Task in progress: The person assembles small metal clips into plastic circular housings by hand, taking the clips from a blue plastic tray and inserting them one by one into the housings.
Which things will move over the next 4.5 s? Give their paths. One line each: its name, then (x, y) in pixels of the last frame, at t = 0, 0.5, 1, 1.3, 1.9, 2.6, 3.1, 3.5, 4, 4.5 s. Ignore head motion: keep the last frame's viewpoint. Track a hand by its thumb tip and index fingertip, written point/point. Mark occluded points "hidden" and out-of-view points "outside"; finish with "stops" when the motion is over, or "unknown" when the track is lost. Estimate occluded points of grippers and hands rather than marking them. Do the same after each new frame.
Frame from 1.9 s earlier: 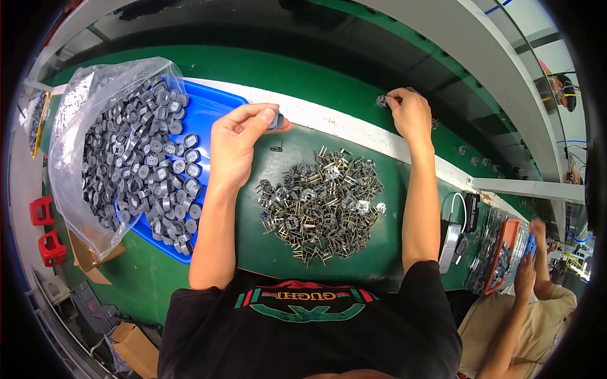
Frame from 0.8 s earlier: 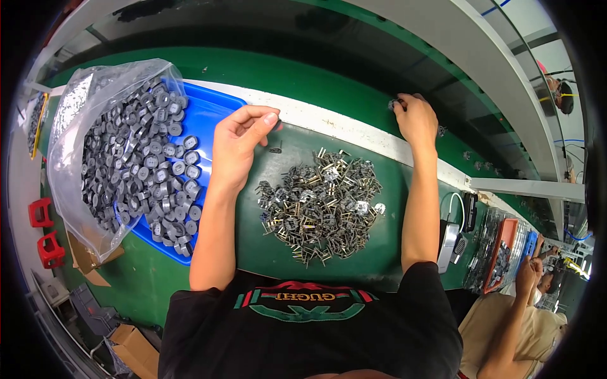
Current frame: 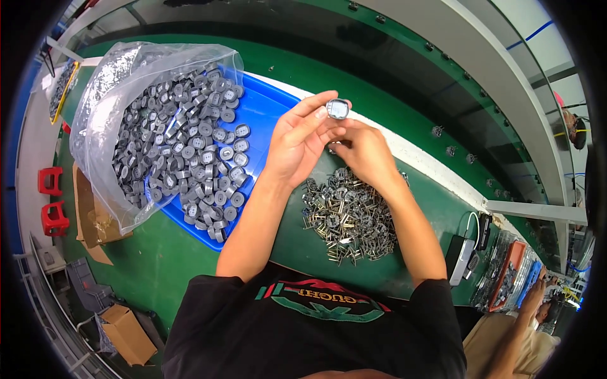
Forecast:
round grey plastic housing: (338, 109) (360, 137) (360, 143) (357, 140) (389, 102) (454, 143) stops
small pronged metal clip: (333, 147) (364, 140) (363, 141) (359, 140) (389, 102) (454, 143) stops
round grey plastic housing: hidden hidden hidden hidden hidden hidden (292, 158) (308, 181) (345, 172) (343, 171)
small pronged metal clip: hidden hidden hidden hidden hidden (350, 145) (338, 155) (358, 150) (358, 173) (352, 172)
round grey plastic housing: hidden hidden hidden hidden hidden hidden (288, 138) (320, 158) (324, 174) (320, 173)
left hand: (319, 110)/(333, 94) (352, 139)/(361, 121) (352, 144)/(359, 128) (350, 143)/(355, 125) (273, 131)/(279, 113) (248, 136)/(245, 123) (282, 127)/(299, 125) (329, 157)/(340, 143) (348, 185)/(362, 149) (344, 187)/(356, 151)
right hand: (335, 146)/(337, 139) (373, 139)/(377, 131) (376, 142)/(380, 138) (370, 140)/(375, 136) (390, 101)/(392, 99) (353, 154)/(359, 149) (339, 158)/(345, 154) (364, 154)/(366, 147) (368, 173)/(375, 168) (363, 172)/(368, 167)

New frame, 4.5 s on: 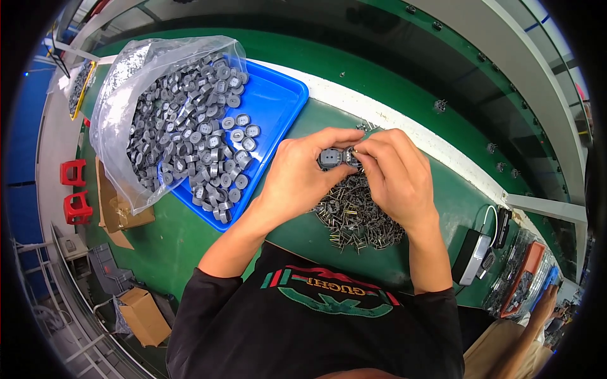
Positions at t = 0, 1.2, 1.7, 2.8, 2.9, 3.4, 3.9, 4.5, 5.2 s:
round grey plastic housing: (352, 156) (455, 118) stops
small pronged metal clip: (351, 154) (455, 118) stops
round grey plastic housing: (330, 158) (351, 114) (358, 130) (410, 103) (415, 101) stops
small pronged metal clip: hidden (375, 126) (372, 127) (413, 103) stops
round grey plastic housing: hidden hidden hidden hidden hidden (250, 162) (371, 152) (401, 150) (396, 126)
small pronged metal clip: hidden (361, 131) (361, 131) (361, 131) (361, 131) (359, 149) (395, 136) (386, 145) (391, 127)
round grey plastic housing: hidden hidden hidden hidden hidden (233, 144) (356, 124) (355, 150) (368, 117)
left hand: (346, 170)/(357, 133) (345, 107)/(359, 98) (359, 140)/(361, 114) (248, 158)/(242, 137) (248, 165)/(244, 149) (228, 140)/(236, 122) (343, 118)/(364, 111) (365, 147)/(372, 127) (373, 132)/(384, 107)
right hand: (364, 154)/(366, 149) (376, 131)/(378, 125) (379, 131)/(383, 122) (398, 98)/(406, 93) (371, 121)/(381, 114) (362, 151)/(364, 144) (391, 138)/(398, 130) (385, 149)/(386, 142) (386, 120)/(383, 114)

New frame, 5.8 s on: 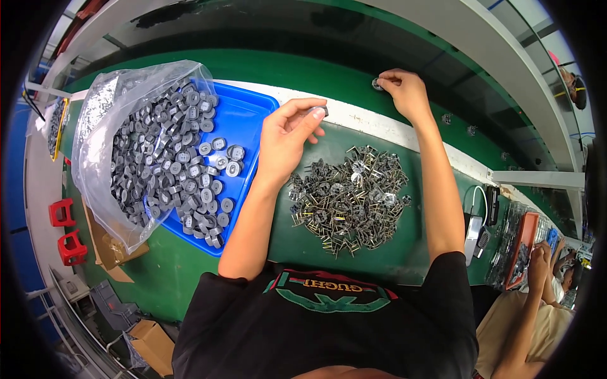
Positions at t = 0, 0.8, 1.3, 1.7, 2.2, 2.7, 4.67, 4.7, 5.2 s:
round grey plastic housing: (377, 84) (465, 137) stops
small pronged metal clip: (377, 84) (465, 137) stops
round grey plastic housing: (321, 111) (327, 119) (346, 133) (352, 135) (352, 141) (347, 136) (437, 125) stops
small pronged metal clip: hidden (362, 147) (361, 119) (361, 132) (355, 140) (349, 137) (437, 125) stops
round grey plastic housing: hidden hidden hidden hidden hidden hidden (327, 137) (333, 141) (350, 166)
small pronged metal clip: hidden hidden hidden hidden hidden hidden (363, 148) (368, 144) (360, 161)
round grey plastic housing: hidden hidden hidden hidden hidden hidden (310, 124) (316, 127) (333, 148)
left hand: (319, 113)/(322, 105) (318, 115)/(329, 104) (339, 132)/(346, 112) (339, 135)/(351, 119) (338, 141)/(346, 124) (340, 141)/(345, 124) (314, 130)/(317, 108) (320, 133)/(324, 112) (339, 164)/(342, 131)
right hand: (379, 84)/(380, 78) (366, 148)/(360, 134) (366, 125)/(366, 114) (355, 139)/(361, 121) (360, 140)/(365, 132) (351, 140)/(352, 127) (365, 152)/(364, 148) (369, 150)/(370, 145) (362, 172)/(365, 153)

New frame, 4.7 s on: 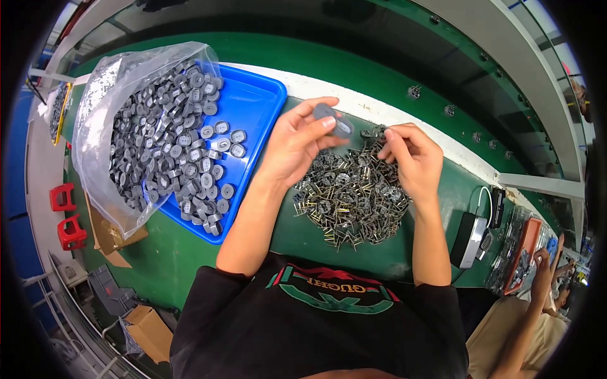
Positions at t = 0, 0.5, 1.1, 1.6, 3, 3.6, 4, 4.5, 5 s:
round grey plastic housing: (342, 128) (361, 155) (373, 160) (369, 158) (409, 97) stops
small pronged metal clip: (378, 134) (372, 150) (376, 161) (372, 155) (409, 97) stops
round grey plastic housing: (324, 114) (343, 136) (351, 147) (347, 148) (346, 135) (354, 153) (355, 166) (352, 172) (353, 175)
small pronged metal clip: hidden hidden hidden hidden (360, 143) (370, 144) (357, 165) (352, 173) (354, 174)
left hand: (329, 120)/(334, 99) (347, 153)/(352, 120) (354, 167)/(355, 131) (353, 168)/(354, 133) (349, 147)/(351, 122) (367, 169)/(364, 137) (359, 180)/(367, 147) (356, 186)/(373, 150) (357, 187)/(378, 145)
right hand: (379, 141)/(379, 136) (370, 163)/(375, 143) (377, 162)/(383, 154) (372, 158)/(380, 149) (367, 145)/(360, 132) (374, 149)/(376, 137) (368, 166)/(370, 159) (364, 171)/(367, 166) (364, 171)/(366, 164)

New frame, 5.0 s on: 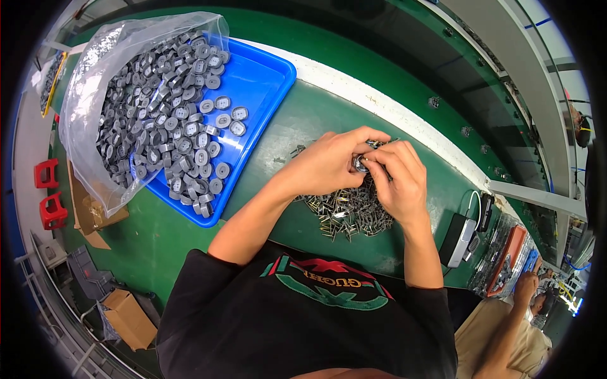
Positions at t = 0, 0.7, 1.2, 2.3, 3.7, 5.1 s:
round grey plastic housing: (359, 164) (397, 77) (508, 164) stops
small pronged metal clip: (360, 163) (397, 77) (508, 164) stops
round grey plastic housing: hidden hidden (233, 121) (407, 116) (393, 71) (489, 142)
small pronged metal clip: hidden hidden (384, 138) (413, 127) (393, 71) (489, 142)
round grey plastic housing: hidden hidden (227, 113) (362, 119) (337, 94) (353, 103)
left hand: (360, 177)/(384, 138) (220, 134)/(225, 111) (219, 124)/(218, 105) (357, 134)/(368, 109) (336, 106)/(331, 87) (338, 100)/(350, 89)
right hand: (368, 162)/(372, 155) (399, 74)/(398, 68) (384, 140)/(374, 128) (403, 130)/(407, 119) (393, 68)/(393, 64) (383, 135)/(383, 125)

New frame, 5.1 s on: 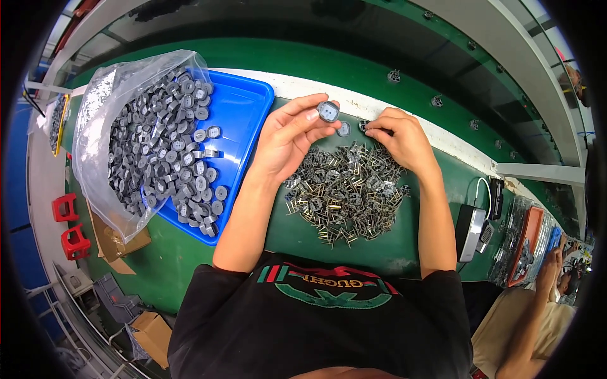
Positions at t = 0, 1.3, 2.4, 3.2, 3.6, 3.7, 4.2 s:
round grey plastic housing: (327, 112) (354, 133) (451, 100) stops
small pronged metal clip: (364, 126) (356, 132) (451, 100) stops
round grey plastic housing: (343, 129) (343, 129) (343, 129) (349, 120) (357, 134) (356, 133) (342, 84)
small pronged metal clip: hidden hidden hidden (382, 123) (368, 132) (367, 132) (346, 84)
left hand: (312, 112)/(324, 98) (344, 139)/(351, 118) (214, 138)/(207, 121) (347, 135)/(356, 113) (359, 148)/(360, 116) (357, 145)/(358, 114) (340, 87)/(339, 78)
right hand: (371, 136)/(370, 126) (359, 131)/(366, 126) (382, 129)/(375, 119) (373, 128)/(371, 119) (362, 133)/(365, 126) (361, 134)/(364, 127) (391, 132)/(392, 127)

